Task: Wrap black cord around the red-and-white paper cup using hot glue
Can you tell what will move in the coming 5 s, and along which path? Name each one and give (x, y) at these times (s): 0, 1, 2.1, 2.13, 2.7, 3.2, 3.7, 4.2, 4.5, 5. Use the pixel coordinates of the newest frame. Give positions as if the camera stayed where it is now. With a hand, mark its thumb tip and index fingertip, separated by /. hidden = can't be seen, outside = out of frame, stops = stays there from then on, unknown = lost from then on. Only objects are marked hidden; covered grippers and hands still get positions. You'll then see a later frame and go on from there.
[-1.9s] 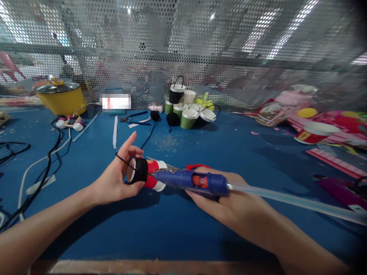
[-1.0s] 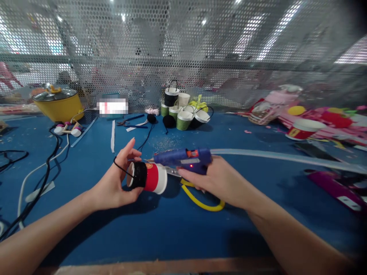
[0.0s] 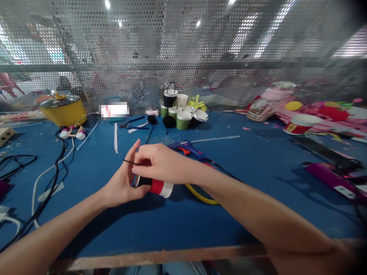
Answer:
red-and-white paper cup: (155, 186) (160, 191) (160, 187) (160, 187) (154, 188) (158, 186) (164, 202) (160, 186) (159, 181) (153, 171)
blue hot glue gun: (186, 149) (186, 149) (186, 149) (186, 149) (186, 149) (186, 149) (186, 149) (186, 147) (186, 142) (186, 153)
black cord: (130, 162) (151, 155) (158, 158) (158, 158) (157, 154) (153, 158) (143, 154) (131, 167) (130, 164) (127, 158)
left hand: (152, 186)/(141, 139) (153, 200)/(149, 150) (155, 190)/(150, 151) (155, 190)/(150, 151) (153, 188)/(150, 154) (155, 191)/(149, 157) (158, 207)/(155, 154) (156, 190)/(142, 145) (156, 188)/(141, 143) (150, 177)/(136, 137)
right hand: (135, 169)/(139, 175) (151, 167)/(160, 172) (152, 167)/(160, 172) (152, 166)/(160, 172) (148, 173)/(152, 172) (145, 151)/(155, 157) (146, 134)/(152, 142) (191, 158)/(190, 155) (191, 153)/(188, 149) (182, 165)/(182, 169)

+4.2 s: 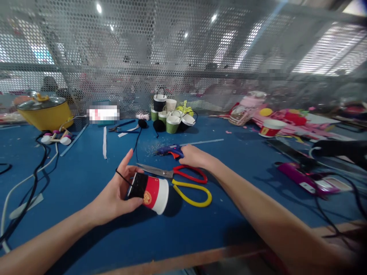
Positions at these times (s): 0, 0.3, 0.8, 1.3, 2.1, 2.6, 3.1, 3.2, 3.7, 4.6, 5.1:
red-and-white paper cup: (149, 192) (148, 187) (142, 176) (138, 172) (138, 172) (139, 173) stops
blue hot glue gun: (174, 150) (175, 145) (173, 157) (175, 173) (174, 175) (176, 170) (178, 169) (179, 170) (179, 167) (176, 179) (178, 169)
black cord: (119, 173) (118, 170) (115, 164) (111, 161) (111, 161) (112, 163) stops
left hand: (144, 196)/(130, 149) (144, 194)/(130, 148) (139, 183)/(125, 142) (137, 176)/(120, 142) (137, 179)/(122, 142) (137, 182)/(124, 143) (137, 185)/(128, 144) (137, 186)/(128, 144) (137, 187)/(130, 145) (137, 182)/(124, 143) (137, 184)/(125, 143)
right hand: (180, 160)/(179, 158) (180, 156)/(177, 153) (170, 169)/(170, 173) (171, 178)/(173, 184) (171, 179)/(174, 184) (173, 176)/(178, 182) (177, 172)/(172, 179) (177, 173)/(172, 179) (176, 172)/(170, 179) (173, 184)/(173, 187) (176, 174)/(175, 183)

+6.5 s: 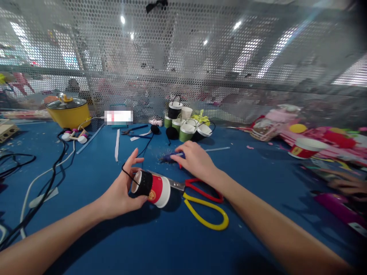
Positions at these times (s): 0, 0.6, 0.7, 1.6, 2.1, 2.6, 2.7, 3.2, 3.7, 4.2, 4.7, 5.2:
red-and-white paper cup: (152, 187) (155, 193) (157, 195) (163, 201) (159, 202) (161, 201) (161, 201) (163, 202) (163, 202) (163, 202) (164, 204) (166, 199)
black cord: (124, 170) (156, 161) (157, 163) (157, 166) (155, 167) (157, 168) (158, 168) (158, 168) (158, 167) (158, 166) (159, 166) (161, 161)
left hand: (147, 195)/(137, 149) (152, 200)/(138, 148) (152, 203)/(140, 150) (151, 211)/(147, 159) (153, 194)/(153, 172) (154, 204)/(153, 170) (154, 206)/(154, 171) (140, 172)/(139, 177) (141, 175)/(136, 179) (144, 177)/(139, 181) (144, 173)/(139, 181) (143, 167)/(137, 185)
right hand: (169, 158)/(172, 158) (153, 169)/(160, 175) (154, 170)/(163, 175) (158, 172)/(164, 180) (155, 178)/(160, 184) (157, 177)/(162, 184) (157, 178)/(162, 186) (161, 177)/(170, 187) (160, 177)/(171, 187) (162, 177)/(170, 188) (161, 178)/(169, 188) (165, 173)/(170, 184)

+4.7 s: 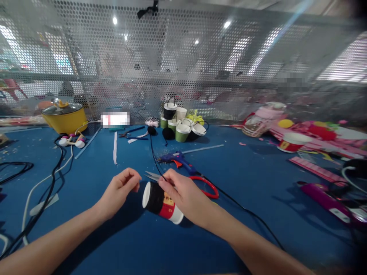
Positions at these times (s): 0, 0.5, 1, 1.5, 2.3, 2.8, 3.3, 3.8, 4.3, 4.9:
red-and-white paper cup: (163, 203) (165, 198) (155, 196) (157, 198) (156, 202) (158, 203) (154, 190) (148, 180) (146, 179) (147, 178)
blue hot glue gun: (178, 159) (178, 159) (178, 159) (178, 159) (178, 159) (177, 159) (178, 154) (182, 163) (182, 180) (183, 185)
black cord: (157, 168) (158, 163) (153, 167) (153, 167) (147, 163) (149, 169) (148, 162) (147, 156) stops
left hand: (142, 175)/(139, 183) (142, 170)/(137, 187) (149, 182)/(140, 187) (151, 192)/(146, 180) (154, 202)/(149, 187) (154, 205)/(154, 181) (150, 196)/(150, 178) (143, 186)/(144, 170) (144, 183)/(142, 168) (145, 181)/(142, 168)
right hand: (159, 179)/(167, 188) (163, 174)/(168, 184) (153, 178)/(157, 183) (152, 177)/(157, 183) (142, 179)/(150, 184) (185, 160)/(186, 162) (184, 163)/(182, 161) (176, 175)/(176, 181) (179, 185)/(176, 189) (178, 189)/(184, 194)

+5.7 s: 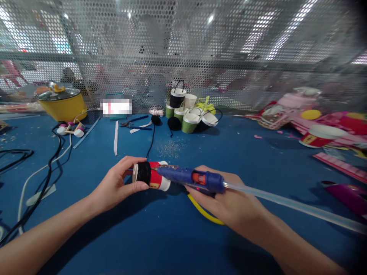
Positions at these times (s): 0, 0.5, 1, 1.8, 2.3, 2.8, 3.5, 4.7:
blue hot glue gun: (193, 179) (194, 181) (195, 178) (195, 181) (194, 187) (195, 185) (193, 172) (197, 180)
right hand: (187, 184)/(194, 189) (188, 185)/(197, 192) (190, 181)/(195, 189) (189, 185)/(198, 194) (190, 189)/(190, 198) (190, 188)/(192, 196) (189, 177)/(185, 184) (193, 183)/(189, 192)

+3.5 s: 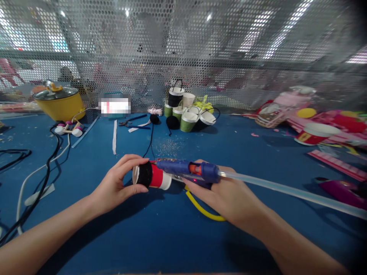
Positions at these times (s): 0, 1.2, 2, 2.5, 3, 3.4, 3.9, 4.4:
red-and-white paper cup: (152, 176) (150, 172) (154, 178) (154, 179) (158, 185) (161, 189) stops
blue hot glue gun: (190, 170) (195, 177) (183, 148) (184, 148) (186, 148) stops
black cord: (149, 149) (152, 149) (149, 149) (153, 153) (160, 153) (157, 157) (155, 156) (154, 157)
left hand: (147, 187)/(150, 161) (145, 183)/(147, 159) (147, 190)/(153, 166) (146, 189)/(148, 159) (150, 192)/(151, 167) (150, 203)/(155, 170) stops
right hand: (187, 174)/(183, 181) (191, 180)/(187, 189) (176, 147)/(182, 155) (146, 144)/(151, 151) (155, 140)/(161, 148) (151, 151)/(158, 158) (148, 158)/(160, 164) (147, 162)/(158, 168)

